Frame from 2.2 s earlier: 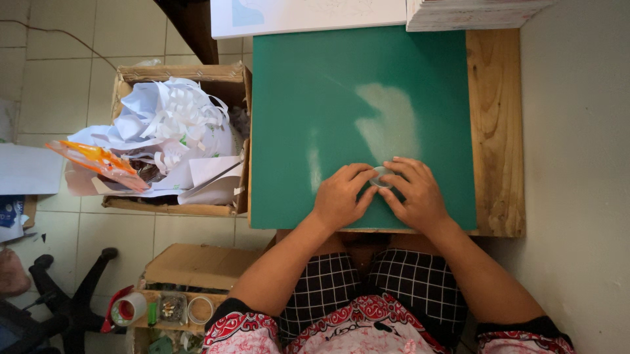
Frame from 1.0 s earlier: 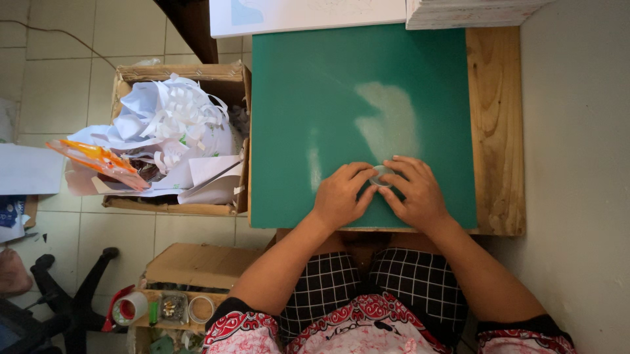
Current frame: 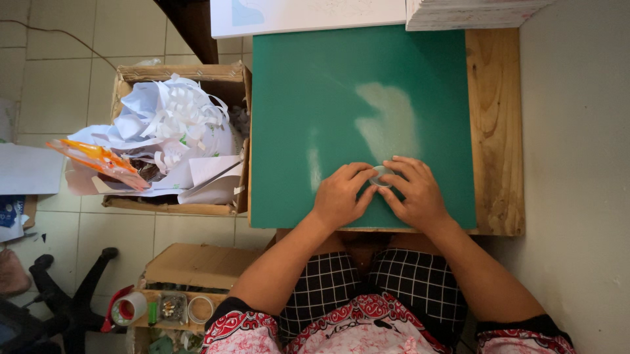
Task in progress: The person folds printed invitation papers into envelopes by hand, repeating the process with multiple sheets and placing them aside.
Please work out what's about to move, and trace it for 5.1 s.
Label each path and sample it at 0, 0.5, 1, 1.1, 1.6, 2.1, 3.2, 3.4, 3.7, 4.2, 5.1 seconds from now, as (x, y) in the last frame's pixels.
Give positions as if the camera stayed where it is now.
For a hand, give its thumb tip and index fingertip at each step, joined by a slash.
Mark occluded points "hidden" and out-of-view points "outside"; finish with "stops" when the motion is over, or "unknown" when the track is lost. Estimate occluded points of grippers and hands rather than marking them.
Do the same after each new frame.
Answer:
small translucent plastic cup: (381, 176) (381, 176) (380, 176) (381, 176) (380, 176) (411, 176) (473, 169) (477, 170) (482, 173) (471, 174) (471, 174)
white printed invitation paper marked Giza: hidden hidden hidden hidden hidden hidden hidden (309, 34) (307, 39) (340, 234) (348, 255)
left hand: (375, 186)/(374, 172) (375, 186)/(375, 172) (375, 187)/(374, 172) (374, 187)/(374, 172) (375, 187)/(374, 172) (376, 187)/(376, 172) (365, 181)/(366, 163) (348, 124)/(347, 97) (328, 80)/(331, 61) (365, 212)/(371, 192) (351, 194)/(342, 158)
right hand: (379, 189)/(383, 180) (380, 189)/(383, 180) (380, 189)/(383, 180) (380, 189)/(383, 180) (380, 190)/(383, 180) (402, 187)/(411, 184) (461, 175)/(472, 169) (466, 176)/(483, 164) (468, 180)/(491, 162) (397, 213)/(404, 163) (365, 211)/(365, 192)

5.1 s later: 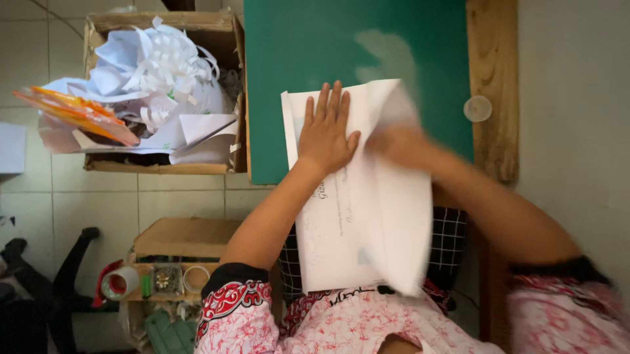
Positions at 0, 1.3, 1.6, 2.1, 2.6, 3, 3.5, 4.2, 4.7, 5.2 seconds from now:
white printed invitation paper marked Giza: (356, 187) (358, 166) (357, 164) (360, 170) (356, 171) (417, 121) (385, 155) (379, 170) (379, 158) (382, 162)
left hand: (354, 131)/(344, 91) (357, 128)/(365, 91) (359, 121)/(366, 89) (364, 125)/(359, 117) (330, 158)/(328, 129) (299, 149)/(298, 124) (366, 231)/(368, 223) (342, 118)/(362, 81) (341, 131)/(362, 88) (348, 124)/(358, 91)
right hand: (371, 144)/(371, 123) (393, 118)/(378, 106) (385, 127)/(377, 92) (383, 129)/(374, 96) (415, 175)/(426, 144) (417, 74)/(418, 73) (334, 100)/(357, 82) (339, 132)/(349, 119) (384, 120)/(367, 105) (385, 126)/(368, 110)

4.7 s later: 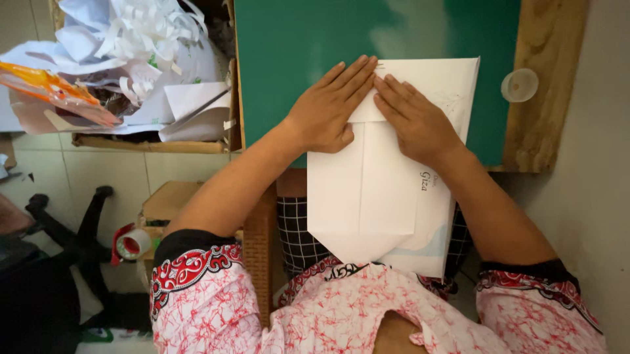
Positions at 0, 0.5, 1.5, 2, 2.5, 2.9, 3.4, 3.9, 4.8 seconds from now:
small translucent plastic cup: (519, 86) (519, 86) (519, 86) (509, 106) (500, 126) (493, 140) hidden hidden (555, 76)
white printed invitation paper marked Giza: (386, 167) (388, 170) (388, 175) (388, 164) (371, 99) (372, 97) (370, 94) (374, 89) (389, 70)
left hand: (345, 123)/(372, 71) (353, 115)/(367, 74) (315, 158)/(311, 125) (377, 164)/(372, 92) (361, 116)/(302, 69) (360, 114)/(299, 73) (360, 112)/(299, 71) (358, 109)/(297, 70) (346, 146)/(298, 96)
right hand: (397, 112)/(377, 94) (398, 118)/(378, 100) (393, 133)/(386, 86) (508, 90)/(502, 78) (526, 118)/(531, 88) (470, 159)/(469, 133) (456, 60)/(451, 50) (351, 13)/outside (456, 146)/(447, 125)

